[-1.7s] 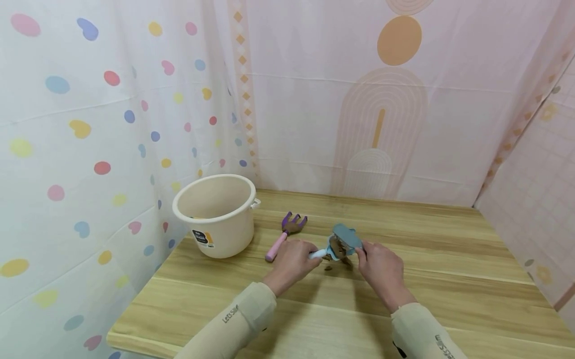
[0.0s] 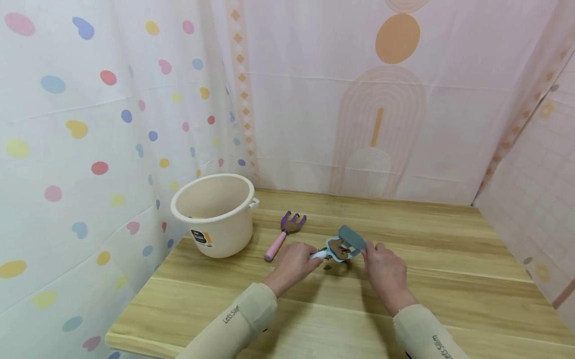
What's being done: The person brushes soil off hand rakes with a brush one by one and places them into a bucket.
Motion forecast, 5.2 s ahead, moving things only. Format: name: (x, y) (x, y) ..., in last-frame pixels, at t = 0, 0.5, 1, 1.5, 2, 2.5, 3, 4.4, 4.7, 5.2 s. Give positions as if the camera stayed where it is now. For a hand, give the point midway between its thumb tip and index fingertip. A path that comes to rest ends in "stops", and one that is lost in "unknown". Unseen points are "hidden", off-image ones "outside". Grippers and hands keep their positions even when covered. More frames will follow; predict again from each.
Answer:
right hand: (351, 248) (343, 258) (348, 256) (349, 250) (349, 254) (348, 249) (345, 258) (348, 257) (345, 264) (352, 254)

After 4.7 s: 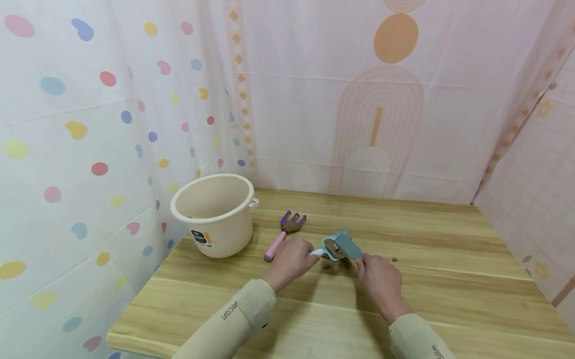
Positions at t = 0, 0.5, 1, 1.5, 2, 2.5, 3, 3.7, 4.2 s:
right hand: (345, 263) (351, 253) (348, 256) (345, 255) (345, 263) (338, 254) (343, 255) stops

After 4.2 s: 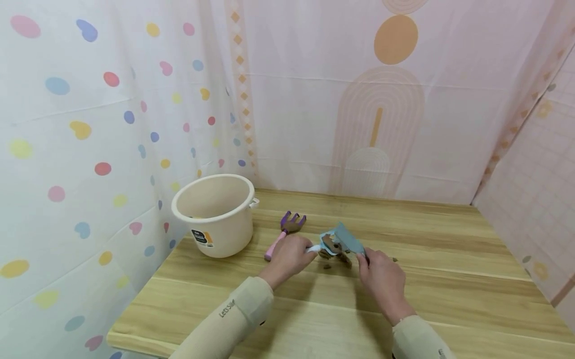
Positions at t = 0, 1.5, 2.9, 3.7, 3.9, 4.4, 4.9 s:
right hand: (343, 256) (343, 254) (337, 245) (342, 248) (340, 247) (342, 251) (344, 255)

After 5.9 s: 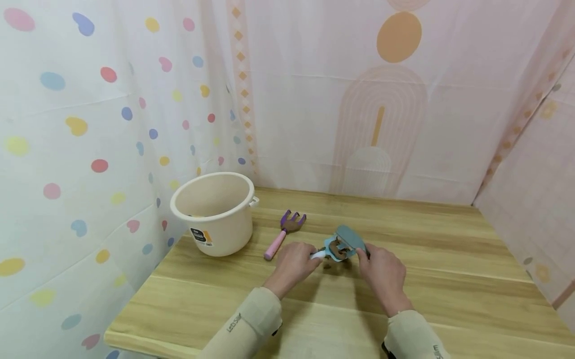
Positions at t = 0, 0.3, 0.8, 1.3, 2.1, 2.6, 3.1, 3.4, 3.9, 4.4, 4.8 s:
right hand: (345, 249) (342, 251) (345, 255) (349, 253) (345, 247) (349, 259) (341, 254) (342, 256) (348, 260) (339, 254) (346, 260)

